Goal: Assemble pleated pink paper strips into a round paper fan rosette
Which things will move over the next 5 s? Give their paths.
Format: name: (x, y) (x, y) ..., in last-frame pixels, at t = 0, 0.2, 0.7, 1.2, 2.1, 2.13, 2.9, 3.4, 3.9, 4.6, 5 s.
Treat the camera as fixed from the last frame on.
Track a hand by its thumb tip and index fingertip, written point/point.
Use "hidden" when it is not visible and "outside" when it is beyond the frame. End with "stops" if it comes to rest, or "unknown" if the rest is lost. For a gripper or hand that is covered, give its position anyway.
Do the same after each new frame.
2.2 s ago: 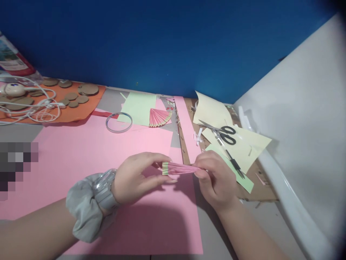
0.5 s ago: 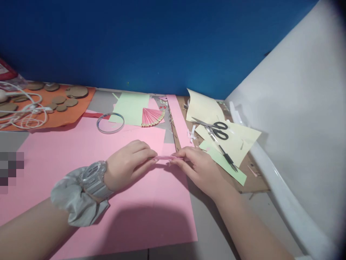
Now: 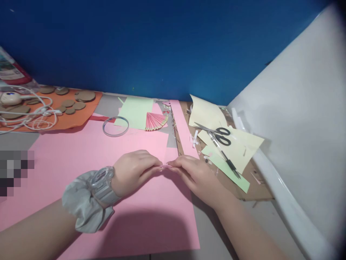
pink pleated paper fan with green edge: (165, 166) (165, 165) (165, 162) (167, 159) (164, 154) (164, 154) (165, 186) stops
pink pleated paper fan with green edge: (156, 121) (156, 121) (156, 121) (156, 121) (156, 121) (156, 121) (156, 121) (153, 121) (151, 133) (161, 152) (161, 155)
left hand: (162, 169)/(162, 168) (161, 167)/(157, 169) (159, 163)/(159, 161) (155, 159)/(159, 155) (156, 150)/(154, 158) (156, 150)/(153, 158) (139, 134)/(138, 143) (139, 136)/(140, 142) unknown
right hand: (173, 168)/(168, 169) (175, 166)/(172, 169) (181, 161)/(174, 164) (181, 159)/(173, 158) (179, 152)/(180, 160) (180, 152)/(181, 159) (184, 152)/(180, 152) (160, 117)/(160, 115) (165, 134)/(166, 135) (171, 159)/(169, 140) (168, 163)/(165, 146)

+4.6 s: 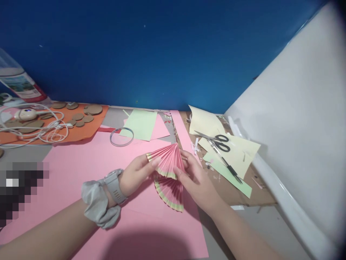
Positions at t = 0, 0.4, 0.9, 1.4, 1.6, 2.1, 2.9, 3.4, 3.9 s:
left hand: (163, 159)/(164, 167) (170, 169)/(167, 177) (169, 169)/(164, 177) (170, 173)/(166, 178) (170, 174)/(172, 176) (160, 155)/(164, 163) (153, 148)/(154, 164) (151, 147)/(157, 149) (148, 145)/(148, 157)
right hand: (177, 166)/(174, 149) (174, 171)/(170, 155) (174, 171)/(169, 155) (173, 176)/(167, 162) (172, 176)/(167, 165) (178, 165)/(176, 171) (194, 154)/(194, 159) (197, 152)/(194, 153) (194, 152)/(190, 147)

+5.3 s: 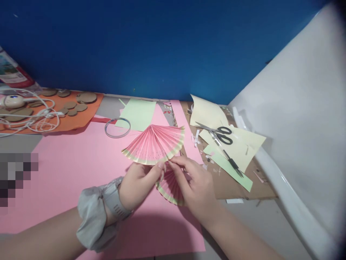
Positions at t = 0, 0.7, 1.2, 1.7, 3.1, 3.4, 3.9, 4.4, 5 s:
pink pleated paper fan with green edge: (154, 144) (152, 145) (153, 144) (153, 145) (170, 152) (169, 151) (168, 149) (168, 147) (161, 145)
left hand: (162, 161)/(160, 178) (164, 162)/(167, 172) (165, 162)/(167, 171) (165, 162)/(165, 174) (161, 163)/(151, 177) (160, 163)/(150, 178) (161, 161)/(153, 179) (165, 161)/(165, 176) (168, 165)/(160, 184)
right hand: (173, 167)/(168, 164) (172, 164)/(167, 166) (172, 164)/(168, 168) (172, 165)/(169, 169) (180, 167)/(171, 160) (182, 166)/(174, 159) (181, 165)/(176, 158) (180, 167)/(177, 158) (178, 164)/(174, 161)

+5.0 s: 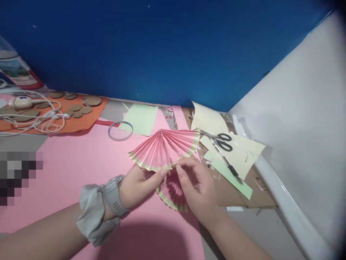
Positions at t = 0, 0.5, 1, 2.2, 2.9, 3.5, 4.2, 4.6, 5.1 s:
pink pleated paper fan with green edge: (163, 149) (165, 153) (166, 160) (170, 164) (171, 164) (165, 158) (166, 164) (167, 170) (166, 165)
left hand: (170, 169)/(162, 188) (169, 172)/(172, 178) (167, 167)/(170, 176) (168, 166)/(174, 162) (165, 166)/(173, 171) (165, 160)/(170, 151) (169, 167)/(177, 155) (171, 174)/(181, 163) (169, 168)/(175, 154)
right hand: (179, 169)/(176, 165) (181, 159)/(184, 144) (172, 171)/(166, 158) (173, 167)/(165, 158) (173, 166)/(162, 169) (171, 166)/(206, 138) (174, 164)/(175, 149) (177, 162)/(176, 156) (179, 166)/(175, 158)

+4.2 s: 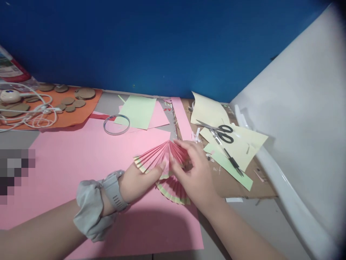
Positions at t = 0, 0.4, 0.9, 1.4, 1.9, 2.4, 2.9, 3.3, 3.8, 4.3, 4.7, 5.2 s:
left hand: (167, 161)/(176, 148) (169, 168)/(180, 157) (167, 162)/(173, 147) (167, 161)/(174, 155) (167, 164)/(173, 153) (168, 164)/(176, 151) (167, 162)/(174, 147) (166, 159)/(170, 141) (165, 157)/(169, 140) (166, 157)/(171, 142) stops
right hand: (173, 157)/(174, 142) (175, 155)/(175, 149) (177, 159)/(173, 151) (176, 165)/(170, 156) (176, 173)/(170, 166) (179, 164)/(172, 156) (178, 166)/(172, 153) (175, 169)/(168, 144) (170, 171)/(166, 146) (174, 170)/(170, 146) (180, 165)/(169, 144) (178, 165)/(169, 144)

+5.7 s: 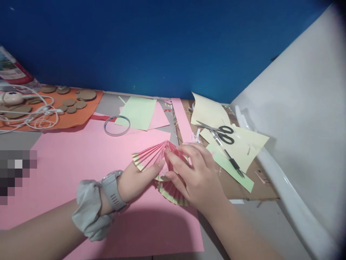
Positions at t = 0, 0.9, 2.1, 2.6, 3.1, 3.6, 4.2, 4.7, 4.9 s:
pink pleated paper fan with green edge: (161, 158) (167, 165) (175, 162) (163, 161) (166, 158) (172, 161) (176, 176) (168, 169) (164, 170)
right hand: (168, 171)/(166, 150) (185, 162)/(183, 146) (187, 150)/(188, 160) (179, 158)/(178, 166) (186, 150)/(187, 158) (197, 142)/(194, 139) (206, 142)/(193, 137) (179, 157)/(175, 153) (175, 160)/(170, 157)

